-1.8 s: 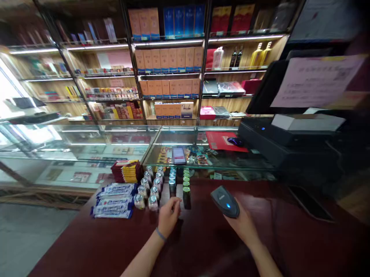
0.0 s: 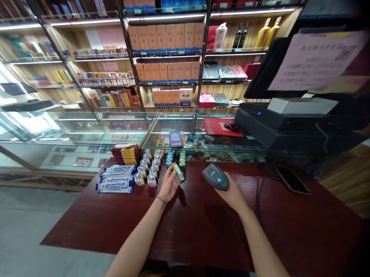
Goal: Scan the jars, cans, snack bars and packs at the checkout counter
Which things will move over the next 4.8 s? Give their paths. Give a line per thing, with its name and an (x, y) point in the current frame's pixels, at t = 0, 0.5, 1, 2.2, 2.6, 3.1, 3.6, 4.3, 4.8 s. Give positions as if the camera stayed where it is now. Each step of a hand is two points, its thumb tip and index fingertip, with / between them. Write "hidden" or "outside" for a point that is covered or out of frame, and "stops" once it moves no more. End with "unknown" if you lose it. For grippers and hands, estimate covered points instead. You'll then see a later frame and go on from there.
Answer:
gray barcode scanner: (216, 177) (196, 200) (199, 198) (257, 186) (258, 186) (256, 186) (248, 182) (222, 182) (223, 186)
small green mint tin: (179, 173) (174, 175) (175, 176) (231, 160) stops
left hand: (176, 170)/(175, 164) (172, 170)/(173, 165) (173, 172)/(173, 165) (232, 161)/(229, 156) (231, 159)/(229, 156) (229, 160)/(227, 156) (207, 167)/(204, 162) (184, 174)/(181, 161) (183, 172)/(183, 167)
right hand: (215, 186)/(216, 177) (204, 207)/(199, 193) (207, 205)/(203, 193) (261, 195)/(260, 184) (259, 194)/(259, 185) (258, 193)/(259, 185) (249, 189)/(251, 180) (222, 188)/(223, 181) (224, 193)/(224, 183)

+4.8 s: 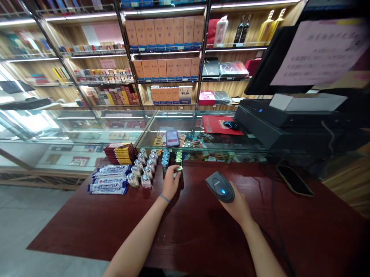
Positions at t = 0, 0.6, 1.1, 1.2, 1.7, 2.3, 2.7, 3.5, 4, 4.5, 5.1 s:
gray barcode scanner: (220, 188) (205, 200) (205, 202) (206, 201) (234, 185) (263, 183) (263, 184) (260, 183) (238, 182) (221, 186) (218, 189)
small green mint tin: (179, 169) (176, 175) (177, 175) (178, 175) (203, 168) (232, 161) stops
left hand: (179, 172)/(179, 167) (175, 168)/(176, 161) (175, 169)/(176, 161) (175, 169)/(177, 162) (203, 168)/(199, 163) (232, 163)/(230, 159) (231, 161)/(229, 158) (228, 164)/(224, 157) (191, 164)/(186, 158) (180, 170)/(176, 161) (179, 170)/(179, 164)
right hand: (221, 195)/(221, 185) (213, 206)/(209, 190) (214, 208)/(208, 194) (214, 206)/(210, 193) (237, 193)/(239, 183) (261, 190)/(268, 184) (261, 190)/(268, 184) (259, 190)/(265, 184) (239, 190)/(244, 181) (222, 194)/(224, 183) (221, 196)/(221, 186)

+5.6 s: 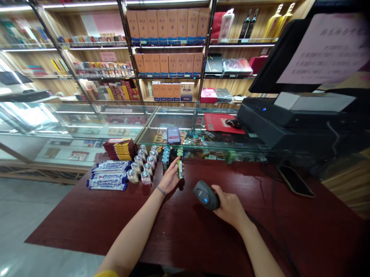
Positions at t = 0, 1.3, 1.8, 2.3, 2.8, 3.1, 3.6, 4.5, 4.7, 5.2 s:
gray barcode scanner: (206, 195) (237, 183) (263, 182) (264, 183) (262, 184) (261, 182) (238, 181) (216, 176) (216, 177) (210, 187)
small green mint tin: (180, 169) (205, 166) (235, 163) stops
small green mint tin: (180, 155) (180, 155) (180, 155) (180, 155) (180, 155) (180, 155) (180, 155) (181, 158) (181, 160) (182, 164)
left hand: (179, 166)/(179, 157) (207, 168)/(202, 161) (237, 166)/(232, 159) (234, 164)/(230, 159) (234, 164)/(230, 159) (231, 165)/(226, 157) (195, 165)/(192, 157) (181, 163)/(182, 155) (183, 163)/(183, 157) (181, 161)/(180, 154)
right hand: (215, 202)/(211, 188) (240, 192)/(243, 183) (264, 189)/(270, 182) (264, 191)/(270, 184) (262, 190)/(268, 183) (261, 190)/(266, 182) (240, 189)/(243, 180) (219, 183)/(219, 173) (220, 184)/(218, 174) (216, 194)/(213, 181)

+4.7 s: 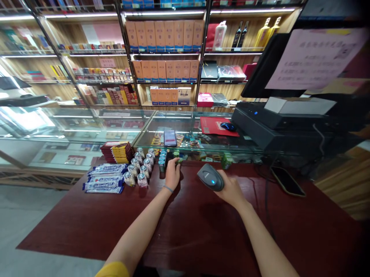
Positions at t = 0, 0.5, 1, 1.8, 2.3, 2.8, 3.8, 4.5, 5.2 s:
gray barcode scanner: (210, 178) (205, 189) (204, 191) (252, 171) (268, 173) (268, 173) (230, 175) (215, 181) (203, 191)
small green mint tin: (177, 162) (178, 167) (178, 167) (218, 164) (231, 166) stops
small green mint tin: (176, 155) (176, 155) (176, 155) (176, 155) (176, 155) (176, 155) (176, 157) (177, 158) (177, 169)
left hand: (179, 165)/(179, 159) (177, 163)/(176, 156) (177, 162)/(177, 156) (219, 166)/(214, 160) (230, 169)/(228, 163) (229, 168)/(227, 164) (179, 163)/(172, 155) (179, 160)/(177, 155) (176, 165)/(177, 159)
right hand: (214, 185)/(213, 175) (211, 195)/(208, 182) (211, 197)/(207, 187) (250, 180)/(255, 174) (265, 180)/(271, 176) (264, 181)/(271, 177) (230, 182)/(228, 174) (218, 187)/(215, 178) (210, 198)/(205, 183)

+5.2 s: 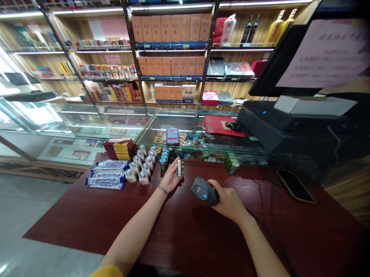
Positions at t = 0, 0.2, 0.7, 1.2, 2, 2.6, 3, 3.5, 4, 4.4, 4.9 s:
gray barcode scanner: (205, 192) (205, 192) (211, 186) (239, 175) (267, 173) (269, 175) (268, 175) (253, 174) (226, 179) (224, 179) (217, 182)
small green mint tin: (179, 168) (180, 167) (180, 167) (200, 164) (237, 172) stops
small green mint tin: (179, 153) (179, 153) (179, 153) (179, 153) (179, 153) (179, 153) (179, 153) (179, 153) (179, 152) (179, 152) (181, 166)
left hand: (178, 164)/(179, 157) (178, 163)/(179, 157) (180, 164)/(180, 159) (200, 165)/(195, 158) (237, 174)/(233, 167) (234, 174)/(232, 168) (234, 176)/(229, 166) (194, 159)/(189, 155) (183, 155)/(176, 149) (182, 154)/(178, 149) (180, 161)/(183, 160)
right hand: (212, 199)/(207, 183) (212, 201)/(208, 190) (218, 194)/(215, 183) (239, 183)/(242, 177) (265, 182)/(272, 178) (266, 183)/(273, 180) (264, 182)/(271, 179) (248, 182)/(254, 176) (227, 186)/(229, 178) (225, 187)/(226, 178) (219, 190)/(219, 177)

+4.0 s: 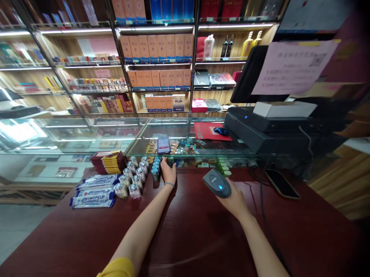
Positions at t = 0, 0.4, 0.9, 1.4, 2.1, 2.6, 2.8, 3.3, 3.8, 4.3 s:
gray barcode scanner: (217, 184) (215, 184) (209, 188) (196, 200) (225, 179) (249, 175) (254, 174) (256, 176) (242, 175) (208, 186)
small green mint tin: (171, 161) (171, 160) (172, 175) (171, 175) (187, 174) (224, 179) (228, 179) stops
left hand: (174, 163)/(168, 157) (174, 163)/(169, 158) (172, 170)/(174, 168) (170, 171)/(172, 168) (187, 175)/(183, 166) (224, 182)/(219, 175) (226, 183)/(223, 177) (227, 182)/(223, 178) (201, 180)/(197, 172) (159, 176)/(153, 167)
right hand: (218, 191)/(219, 182) (217, 192)/(217, 183) (211, 196)/(210, 183) (203, 206)/(199, 197) (225, 187)/(228, 179) (246, 183)/(252, 177) (250, 183)/(256, 178) (251, 183)/(258, 178) (240, 183)/(242, 177) (211, 192)/(210, 187)

